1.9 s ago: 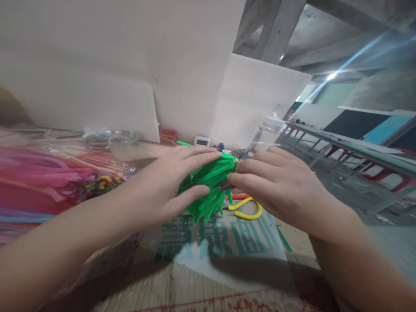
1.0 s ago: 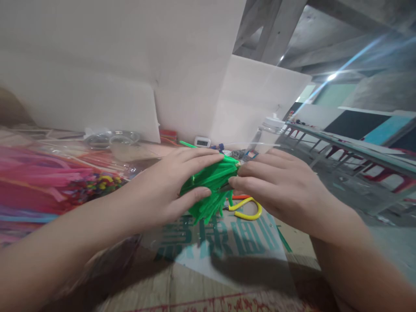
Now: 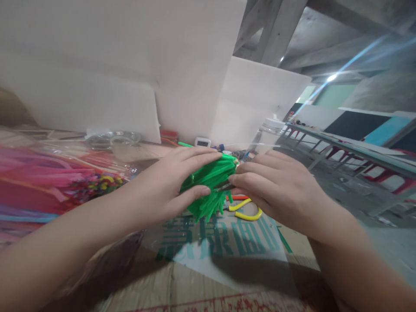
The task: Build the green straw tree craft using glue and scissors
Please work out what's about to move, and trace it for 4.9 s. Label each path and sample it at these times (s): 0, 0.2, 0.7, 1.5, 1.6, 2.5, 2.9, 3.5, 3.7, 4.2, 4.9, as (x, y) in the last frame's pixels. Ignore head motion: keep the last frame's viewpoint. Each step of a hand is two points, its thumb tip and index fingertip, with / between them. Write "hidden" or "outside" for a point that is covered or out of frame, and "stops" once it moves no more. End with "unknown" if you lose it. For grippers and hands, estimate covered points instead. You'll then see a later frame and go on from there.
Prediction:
small metal snips: (228, 185) (227, 186) (244, 181) (230, 183) (229, 183) (227, 185) (244, 180) (232, 181) (230, 182) (235, 182) (241, 183)
right hand: (237, 187)/(234, 186) (237, 188)/(235, 187) (241, 188)/(239, 180) (236, 183)/(236, 182) (237, 184)/(237, 183) (233, 187)/(234, 184) (240, 185)/(241, 180) (236, 182)/(237, 182) stops

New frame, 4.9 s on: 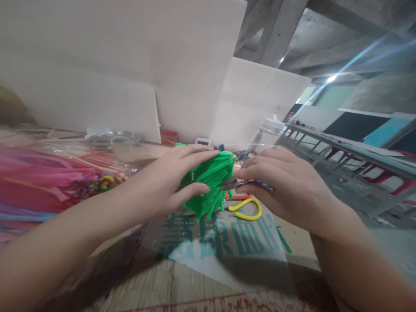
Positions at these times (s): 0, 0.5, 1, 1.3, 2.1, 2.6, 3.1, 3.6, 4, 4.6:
green straw tree craft: (209, 184) (209, 184) (200, 174) (194, 173) (202, 178) stops
small metal snips: (242, 183) (224, 186) (249, 161) (230, 167) (227, 168) (225, 171) stops
left hand: (209, 186)/(220, 155) (210, 192)/(219, 154) (200, 173)/(205, 145) (193, 163)/(193, 142) (199, 182)/(210, 151) (200, 184)/(212, 154) stops
right hand: (236, 188)/(238, 183) (233, 188)/(230, 186) (240, 168)/(237, 157) (222, 174)/(221, 167) (228, 171)/(228, 166) (226, 176)/(227, 169) (229, 174)/(228, 169) (227, 176)/(227, 170) (228, 173)/(228, 169) (226, 177)/(226, 170)

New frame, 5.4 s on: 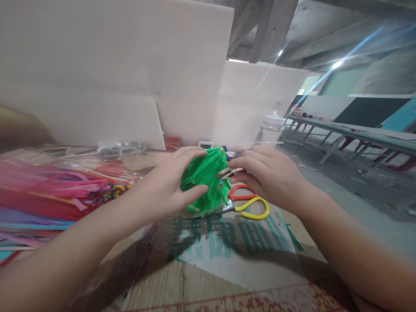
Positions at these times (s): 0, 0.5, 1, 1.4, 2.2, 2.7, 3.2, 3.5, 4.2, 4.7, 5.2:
right hand: (230, 176)/(231, 171) (231, 181)/(233, 175) (231, 181)/(233, 174) (230, 183)/(232, 177) (230, 182)/(234, 177) (232, 182)/(236, 176) (230, 181)/(234, 176) (230, 183)/(236, 180) (231, 182)/(235, 176) (231, 182)/(235, 177) (234, 179)/(237, 172)

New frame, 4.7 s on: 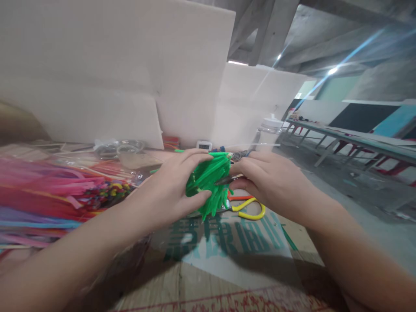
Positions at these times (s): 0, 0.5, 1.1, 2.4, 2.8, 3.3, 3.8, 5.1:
green straw tree craft: (209, 184) (208, 182) (207, 181) (202, 178) (205, 182) stops
small metal snips: (229, 179) (232, 175) (226, 182) (230, 171) (230, 172) (229, 173) stops
left hand: (207, 190)/(216, 160) (206, 189)/(214, 160) (203, 190)/(213, 158) (201, 182)/(205, 154) (208, 189)/(210, 159) stops
right hand: (229, 182)/(234, 177) (232, 179)/(235, 172) (226, 186)/(229, 180) (229, 174)/(230, 168) (229, 176)/(231, 171) (229, 177)/(232, 171) (228, 178)/(230, 174) (229, 177)/(230, 174)

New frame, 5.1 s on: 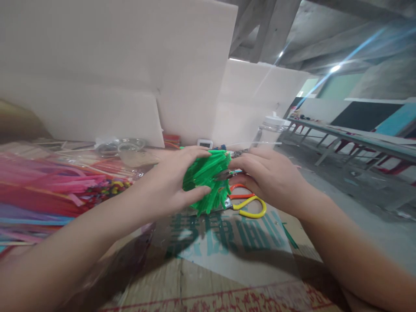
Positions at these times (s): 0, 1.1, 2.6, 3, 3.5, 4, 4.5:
green straw tree craft: (207, 181) (207, 181) (208, 181) (209, 182) (209, 182) (198, 174) (198, 174)
small metal snips: (229, 173) (227, 174) (233, 172) (229, 176) (228, 179) (238, 146) (232, 173)
left hand: (209, 189)/(214, 159) (209, 188)/(215, 158) (209, 188)/(215, 159) (211, 189)/(215, 159) (211, 190)/(215, 159) (194, 168)/(196, 145) (194, 159)/(192, 143)
right hand: (231, 175)/(231, 172) (227, 180)/(229, 175) (232, 177)/(234, 171) (230, 182)/(231, 176) (228, 182)/(231, 177) (240, 151)/(235, 144) (230, 166)/(227, 166)

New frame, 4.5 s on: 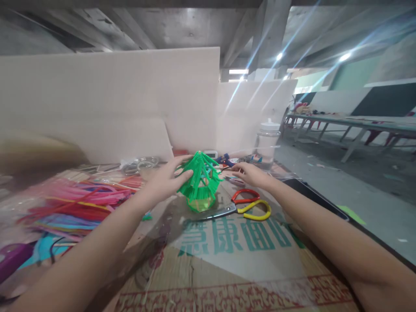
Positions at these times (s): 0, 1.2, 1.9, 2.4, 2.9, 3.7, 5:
left hand: (195, 170)/(194, 157) (198, 164)/(197, 157) (198, 164)/(196, 158) (199, 164)/(197, 158) (197, 164)/(195, 157) (198, 165)/(196, 158) (208, 171)/(205, 160)
right hand: (232, 173)/(231, 173) (207, 187)/(206, 181) (209, 192)/(207, 184) (209, 182)/(210, 186) (216, 177)/(219, 180) (215, 175)/(217, 180) (215, 180)/(217, 179)

